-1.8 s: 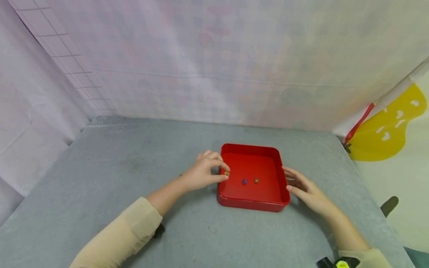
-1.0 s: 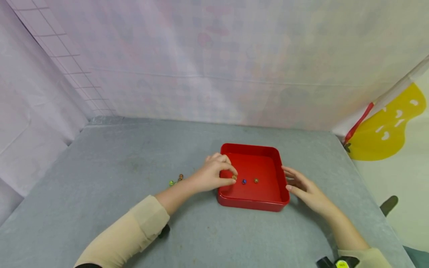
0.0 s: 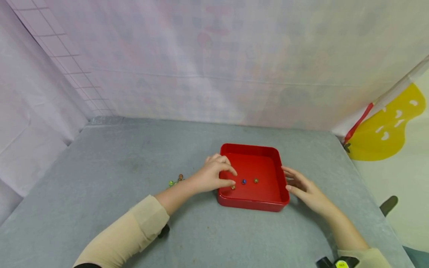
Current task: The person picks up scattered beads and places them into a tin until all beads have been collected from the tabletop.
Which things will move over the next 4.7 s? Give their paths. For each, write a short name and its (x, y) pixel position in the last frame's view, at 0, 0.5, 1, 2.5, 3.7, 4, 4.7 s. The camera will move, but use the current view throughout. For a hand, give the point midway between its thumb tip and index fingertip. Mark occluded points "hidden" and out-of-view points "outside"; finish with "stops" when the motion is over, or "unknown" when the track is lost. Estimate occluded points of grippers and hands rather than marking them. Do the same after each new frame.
left hand: (241, 178) (239, 176) (234, 176) (210, 178) (185, 182) (180, 184) (175, 189)

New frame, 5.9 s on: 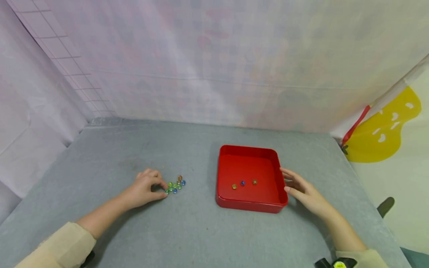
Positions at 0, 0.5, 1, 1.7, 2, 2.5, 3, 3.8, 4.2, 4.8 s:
green glass bead: (167, 191) (167, 191) (167, 189) (170, 186) (171, 186) (184, 182) (199, 176) (218, 171) (225, 171) (234, 174)
left hand: (176, 192) (176, 191) (176, 189) (178, 187) (180, 186) (191, 183) (205, 177) (225, 173) (232, 173) (240, 176)

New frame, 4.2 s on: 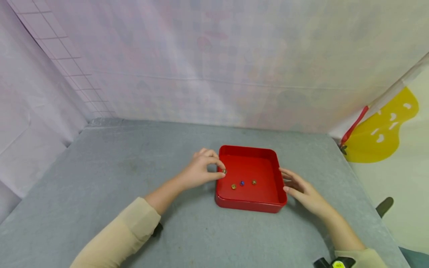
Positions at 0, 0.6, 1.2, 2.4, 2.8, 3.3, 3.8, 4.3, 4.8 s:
green glass bead: (225, 171) (233, 174) (238, 176) (246, 178) stops
left hand: (231, 173) (240, 176) (245, 177) (244, 176) (240, 172) (233, 171) (223, 174) (214, 175) (204, 175)

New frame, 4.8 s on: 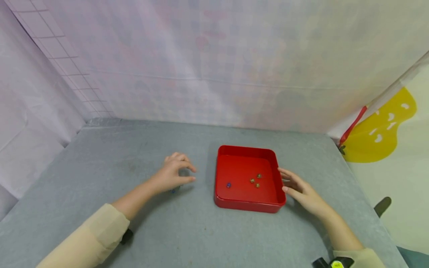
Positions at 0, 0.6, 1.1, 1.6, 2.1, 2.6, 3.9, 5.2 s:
yellow-green glass bead: (169, 184) (169, 184) (169, 184) (169, 184) (169, 184) (169, 185) (171, 181) (201, 172)
left hand: (202, 175) (191, 176) (179, 178) (177, 181) (177, 182) (178, 185) (180, 181) (208, 174)

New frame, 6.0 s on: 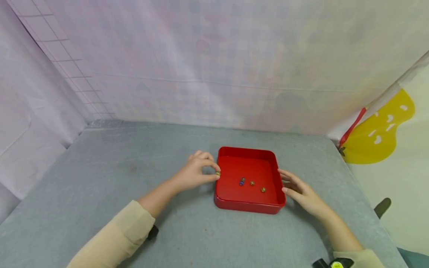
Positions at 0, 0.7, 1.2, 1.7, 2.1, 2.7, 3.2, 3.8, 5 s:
yellow-green glass bead: (218, 173) (229, 176) (232, 180) (233, 182) (241, 192) stops
left hand: (225, 174) (237, 176) (239, 179) (240, 181) (239, 181) (231, 172) (222, 174) (209, 177) (186, 183)

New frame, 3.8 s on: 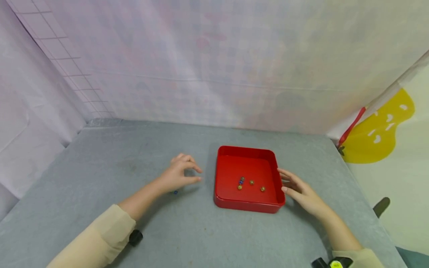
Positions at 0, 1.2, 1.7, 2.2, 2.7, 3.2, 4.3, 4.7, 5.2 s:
left hand: (208, 176) (185, 182) (178, 185) (179, 190) (179, 190) (181, 190) (181, 187) stops

